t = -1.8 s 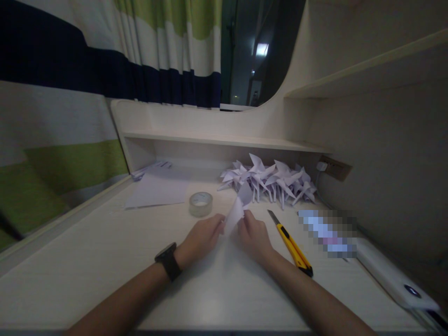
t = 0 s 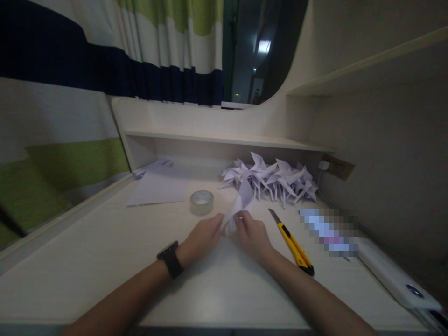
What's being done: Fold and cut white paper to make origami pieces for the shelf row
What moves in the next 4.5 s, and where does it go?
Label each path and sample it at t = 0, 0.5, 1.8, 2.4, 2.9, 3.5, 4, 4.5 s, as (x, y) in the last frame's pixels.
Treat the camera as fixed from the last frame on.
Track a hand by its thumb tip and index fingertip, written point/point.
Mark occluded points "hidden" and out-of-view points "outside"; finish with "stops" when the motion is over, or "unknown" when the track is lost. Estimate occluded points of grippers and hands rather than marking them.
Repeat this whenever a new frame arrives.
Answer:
white paper pinwheel: (238, 206) (239, 204) (243, 216) (228, 201) (225, 200) (282, 176) (287, 175) (281, 177)
left hand: (226, 224)/(224, 232) (227, 222)/(230, 221) (228, 225)/(230, 226) (227, 222)/(225, 227) (225, 218)/(227, 222) (211, 211)/(210, 202) (207, 211)/(208, 207) (207, 209)/(208, 204)
right hand: (238, 220)/(235, 218) (241, 217)/(238, 215) (243, 222)/(243, 218) (223, 235)/(225, 238) (227, 228)/(226, 229) (273, 194)/(273, 197) (282, 193)/(283, 194) (271, 192)/(274, 192)

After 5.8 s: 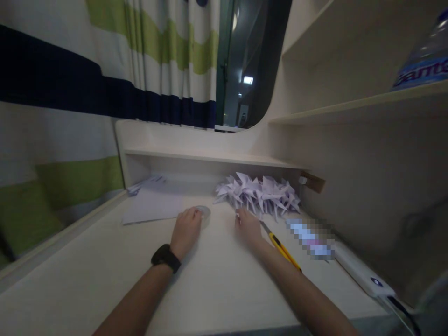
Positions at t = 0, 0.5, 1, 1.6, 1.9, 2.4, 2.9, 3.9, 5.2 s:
white paper sheet: (156, 202) (156, 202) (159, 197) (159, 199) (157, 215) (166, 236) (197, 253) (210, 276) (220, 252)
clear tape roll: (200, 216) (200, 216) (200, 216) (200, 216) (200, 216) (200, 216) (200, 216) (200, 206) (195, 207)
left hand: (199, 220)/(203, 215) (170, 221)/(170, 205) (167, 212)/(166, 215) (167, 209)/(156, 217) (175, 231)/(167, 237) (192, 263)/(197, 262) (248, 269)/(242, 273) (201, 209)/(199, 212) (190, 223)/(189, 226)
right hand: (238, 218)/(236, 213) (230, 231)/(225, 226) (229, 232)/(225, 229) (228, 233)/(224, 230) (228, 233)/(223, 230) (215, 231)/(215, 243) (233, 253)/(226, 247) (233, 253)/(229, 246) (240, 237)/(234, 232)

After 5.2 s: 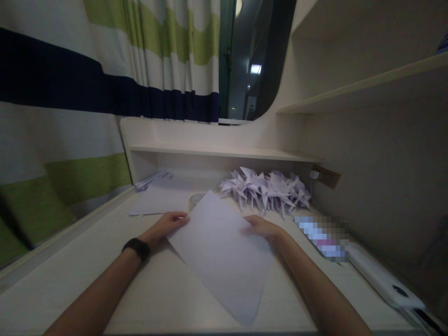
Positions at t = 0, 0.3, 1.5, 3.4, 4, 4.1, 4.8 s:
white paper sheet: (222, 248) (220, 231) (217, 250) (215, 233) (216, 237) (216, 234) (210, 259)
left hand: (191, 219)/(191, 222) (194, 217)/(196, 223) (200, 227)/(201, 234) (184, 205)/(191, 223) (197, 230)/(195, 232) (196, 230)/(196, 231) (199, 233)/(201, 223)
right hand: (243, 234)/(237, 229) (240, 226)/(236, 220) (236, 231)/(231, 225) (234, 228)/(230, 221) (236, 225)/(232, 217) (236, 223)/(232, 215) (228, 221)/(225, 215)

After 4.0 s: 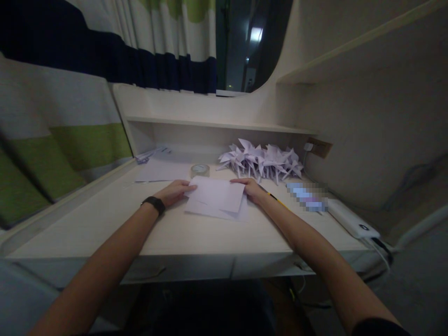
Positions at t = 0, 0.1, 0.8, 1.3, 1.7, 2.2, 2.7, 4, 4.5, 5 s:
white paper sheet: (217, 197) (217, 194) (213, 213) (231, 198) (224, 202) (226, 206) (229, 209) (228, 207) (231, 208) (227, 212)
left hand: (200, 189)/(198, 192) (200, 190)/(199, 192) (202, 191)/(203, 186) (212, 181)/(210, 179) (211, 182)/(208, 173) (211, 181)/(210, 174) (214, 183)/(212, 176) (215, 183)/(213, 187) (213, 182)/(212, 185) (211, 181)/(210, 181)
right hand: (234, 188)/(231, 182) (234, 187)/(231, 181) (228, 182)/(224, 180) (234, 180)/(240, 168) (226, 187)/(233, 167) (231, 176)/(235, 175) (233, 177)/(238, 179) (236, 174)/(239, 177) (236, 174)/(239, 177) (232, 177)/(236, 175)

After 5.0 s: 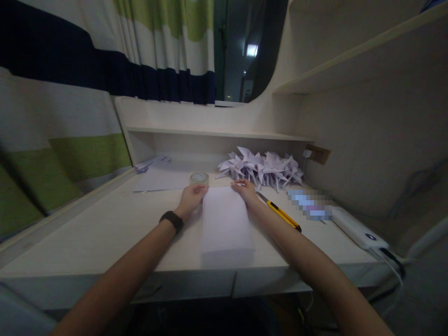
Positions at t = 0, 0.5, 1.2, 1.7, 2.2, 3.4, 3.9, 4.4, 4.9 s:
white paper sheet: (226, 222) (227, 216) (228, 199) (227, 193) (226, 195) (226, 195) (227, 196) (227, 204) (222, 217)
left hand: (210, 190)/(209, 190) (209, 188)/(207, 183) (207, 173)/(207, 167) (211, 168)/(211, 164) (212, 168)/(210, 161) (212, 167)/(210, 162) (212, 168)/(210, 163) (209, 166)/(208, 162) (208, 173)/(205, 171)
right hand: (231, 185)/(235, 183) (227, 190)/(232, 183) (232, 172)/(242, 156) (236, 170)/(251, 157) (240, 169)/(243, 169) (239, 171)/(241, 170) (238, 171)/(241, 171) (249, 163)/(248, 173) (240, 169)/(243, 179)

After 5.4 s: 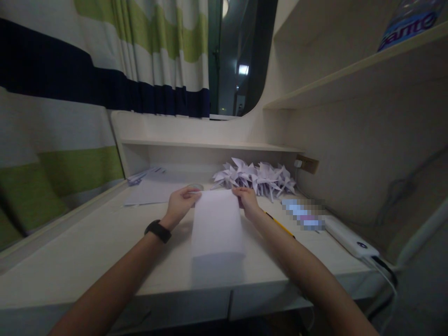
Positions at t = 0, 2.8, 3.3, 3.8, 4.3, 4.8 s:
white paper sheet: (218, 231) (213, 221) (213, 218) (216, 235) (211, 251) (204, 245)
left hand: (202, 195)/(200, 192) (194, 199)/(191, 198) (192, 197)/(189, 197) (192, 196)/(195, 201) (205, 217)/(200, 221) (197, 211)/(194, 213)
right hand: (231, 189)/(234, 193) (225, 204)/(228, 204) unknown

